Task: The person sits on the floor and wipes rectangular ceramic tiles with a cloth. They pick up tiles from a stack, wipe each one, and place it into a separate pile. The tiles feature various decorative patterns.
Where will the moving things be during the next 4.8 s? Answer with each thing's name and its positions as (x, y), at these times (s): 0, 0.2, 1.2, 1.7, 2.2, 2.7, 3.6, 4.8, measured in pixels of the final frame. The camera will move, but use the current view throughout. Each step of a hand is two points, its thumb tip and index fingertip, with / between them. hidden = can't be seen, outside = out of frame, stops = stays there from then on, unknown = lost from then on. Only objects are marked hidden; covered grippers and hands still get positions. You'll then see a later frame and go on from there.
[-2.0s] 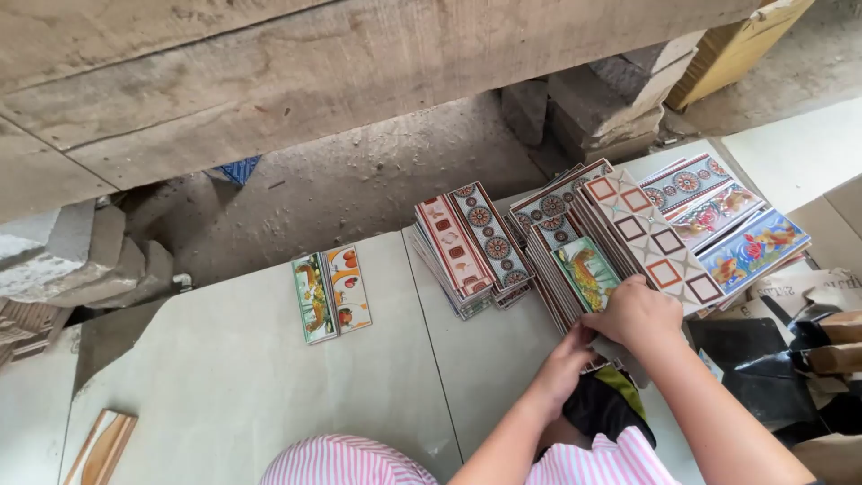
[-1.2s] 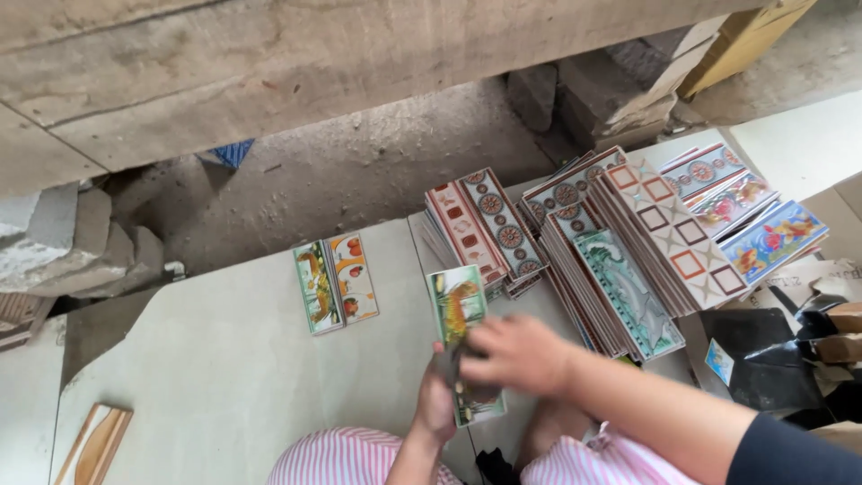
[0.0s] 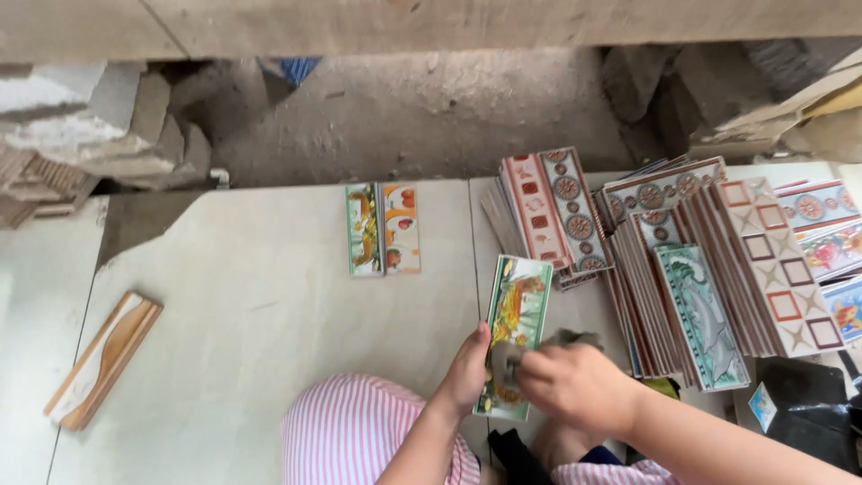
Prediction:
grey wiping cloth: (519, 361) (546, 313) (515, 336) (590, 276) (595, 307) (528, 355) (544, 344) (541, 284)
green tile with orange animal picture: (513, 337) (516, 340) (543, 368) (550, 358) (504, 326) (489, 316) (521, 311) (527, 344)
left hand: (485, 322)/(525, 333) (488, 324)/(536, 346) (499, 343)/(553, 341) (528, 359)/(568, 356) (474, 327)/(525, 317) (455, 311)/(513, 308) (489, 314)/(484, 285) (495, 374)/(553, 350)
right hand: (532, 378)/(530, 376) (543, 318)/(558, 320) (541, 367)/(537, 361) (584, 259)/(588, 260) (585, 283)/(596, 287) (508, 424)/(511, 419) (529, 332)/(549, 342) (556, 308)/(549, 270)

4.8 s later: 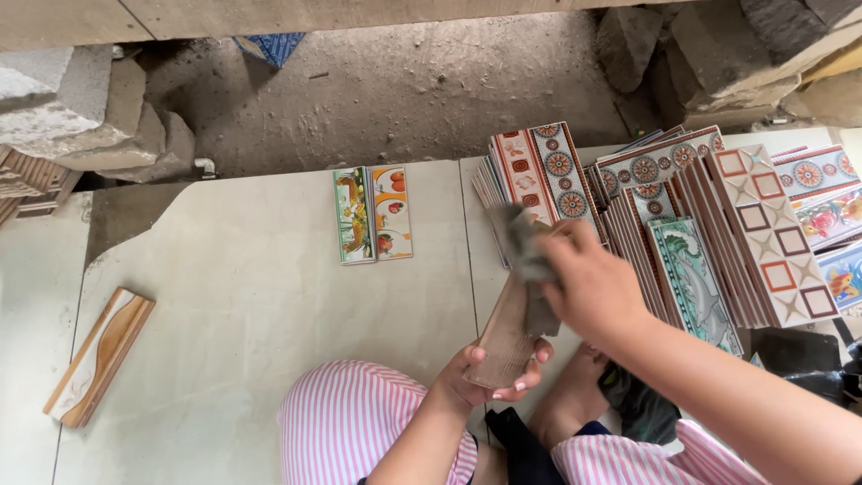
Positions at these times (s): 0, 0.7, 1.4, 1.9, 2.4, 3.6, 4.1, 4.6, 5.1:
grey wiping cloth: (529, 263) (551, 254) (532, 231) (484, 306) (392, 308) (389, 299) (426, 269) (696, 316) (679, 338)
green tile with orange animal picture: (516, 323) (523, 322) (514, 292) (367, 230) (343, 225) (355, 213) stops
green dolphin tile: (695, 287) (695, 287) (695, 287) (695, 287) (695, 287) (695, 287) (695, 287) (695, 287) (688, 267)
left hand: (484, 355)/(542, 329) (495, 363)/(556, 328) (523, 348)/(484, 285) (398, 274)/(344, 248) (376, 253)/(324, 243) (354, 251)/(337, 240) (405, 256)/(395, 244) (613, 399)/(619, 385) (574, 378)/(569, 353)
right hand: (545, 286)/(537, 248) (596, 261)/(568, 254) (563, 257)/(543, 251) (480, 303)/(479, 292) (366, 277)/(370, 269) (369, 255)/(380, 260) (407, 245)/(420, 247) (651, 274)/(660, 265) (652, 286)/(689, 304)

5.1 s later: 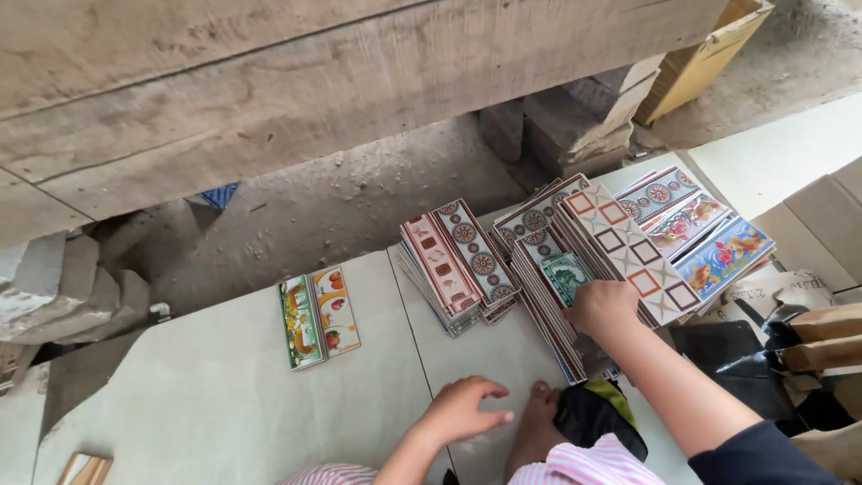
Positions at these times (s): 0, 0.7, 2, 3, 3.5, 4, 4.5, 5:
grey wiping cloth: (593, 353) (469, 369) (409, 386) (437, 375) (442, 361) (475, 399) (504, 417) (471, 310)
green dolphin tile: (576, 290) (454, 336) (445, 373) (457, 386) (465, 389) (459, 351) (493, 366) (469, 365)
left hand: (510, 416)/(507, 395) (428, 335)/(474, 328) (395, 366)/(441, 353) (415, 372)/(470, 382) (425, 375)/(477, 392) (441, 395)/(431, 338) (458, 403)/(469, 360) (444, 404)/(439, 346)
right hand: (556, 313)/(592, 321) (446, 340)/(453, 305) (422, 424)/(403, 395) (449, 389)/(437, 385) (452, 380)/(436, 364) (453, 354)/(461, 348) (498, 308)/(495, 337) (465, 292)/(463, 283)

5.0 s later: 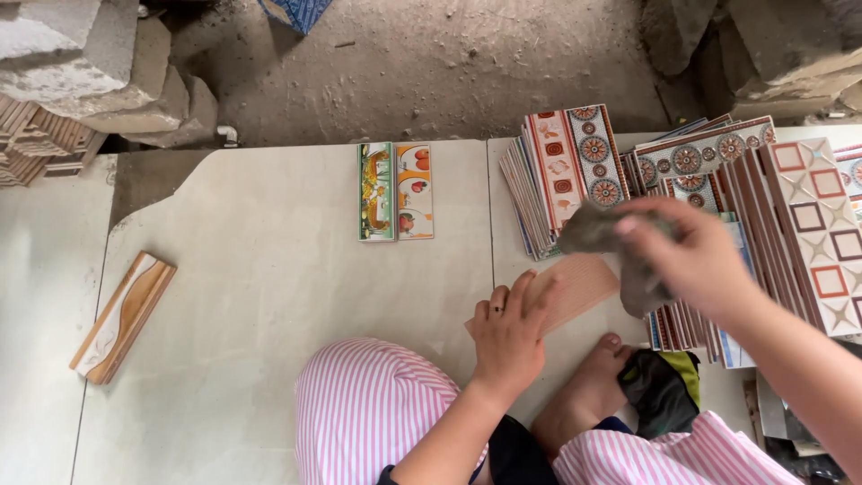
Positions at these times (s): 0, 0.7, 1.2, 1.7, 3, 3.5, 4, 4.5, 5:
grey wiping cloth: (617, 249) (584, 279) (595, 277) (595, 277) (558, 247) (545, 310) (525, 346) (524, 330) (527, 329)
green dolphin tile: (555, 299) (562, 306) (566, 311) (573, 315) (544, 315) (540, 310) (536, 300) stops
left hand: (531, 334)/(557, 277) (535, 341)/(544, 282) (537, 338)/(547, 285) (536, 346)/(553, 292) (515, 298)/(571, 295) (513, 296)/(559, 300) (508, 290)/(573, 304) (512, 300)/(556, 298) (507, 295)/(535, 319)
right hand: (623, 227)/(615, 214) (615, 299)/(594, 272) (609, 274)/(607, 262) (616, 283)/(604, 277) (582, 264)/(574, 258) (559, 349)/(571, 336) (547, 368)/(537, 362) (552, 357)/(534, 353) (553, 362)/(530, 359)

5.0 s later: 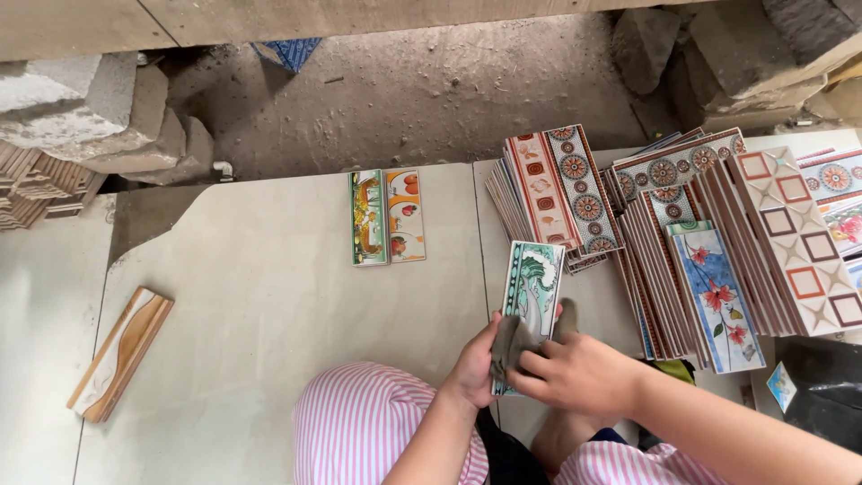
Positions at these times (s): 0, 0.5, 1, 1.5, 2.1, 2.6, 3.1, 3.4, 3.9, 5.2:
grey wiping cloth: (517, 345) (540, 322) (554, 258) (548, 259) (512, 352) (438, 313) (400, 291) (395, 303) (393, 290) (710, 348)
green dolphin tile: (528, 315) (532, 325) (540, 340) (538, 340) (512, 307) (379, 240) (373, 221) stops
blue tile with pink flowers: (718, 299) (718, 299) (718, 299) (718, 299) (718, 299) (718, 299) hidden hidden hidden (721, 275)
left hand: (498, 312)/(526, 335) (502, 317)/(539, 318) (512, 319)/(567, 333) (509, 319)/(561, 328) (480, 297)/(512, 302) (343, 235)/(367, 234) (366, 250)/(353, 244) (369, 251)/(345, 247) (365, 247)/(345, 243) (639, 337)/(635, 300)
right hand: (545, 376)/(521, 374) (545, 364)/(518, 347) (556, 292)/(551, 274) (564, 299)/(547, 283) (525, 390)/(520, 381) (403, 276)/(404, 281) (384, 252)/(389, 250) (379, 261)/(385, 265) (377, 255)/(388, 265) (677, 280)/(721, 300)

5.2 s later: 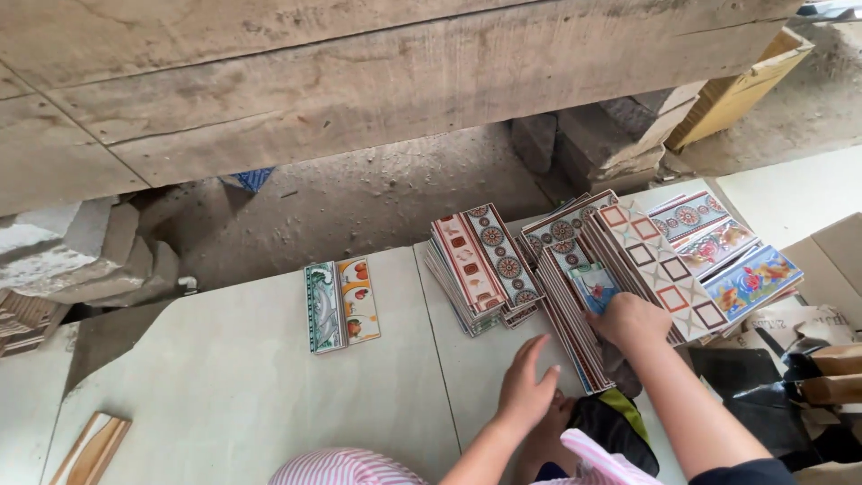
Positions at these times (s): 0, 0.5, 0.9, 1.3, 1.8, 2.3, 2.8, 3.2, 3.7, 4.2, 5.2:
grey wiping cloth: (617, 364) (620, 368) (548, 355) (440, 292) (446, 353) (467, 308) (485, 314) (467, 346) (469, 338) (466, 339) (466, 321)
blue tile with pink flowers: (602, 299) (600, 298) (526, 317) (434, 356) (443, 371) (430, 372) (427, 373) (448, 378) (449, 376) (440, 366) (403, 346)
left hand: (555, 365)/(548, 335) (593, 354)/(590, 335) (501, 320)/(531, 309) (413, 350)/(468, 338) (433, 363)/(482, 378) (420, 362)/(482, 367) (419, 361)/(480, 358) (433, 362)/(487, 379) (436, 363)/(485, 398) (422, 357)/(476, 344) (385, 345)/(425, 322)
right hand: (575, 311)/(616, 321) (588, 326)/(612, 320) (505, 306)/(535, 305) (452, 313)/(433, 293) (464, 385)/(443, 380) (469, 346)/(473, 335) (477, 320)/(479, 311) (460, 398)/(452, 386) (458, 381)/(459, 375) (456, 342)/(454, 314) (486, 347)/(470, 318)

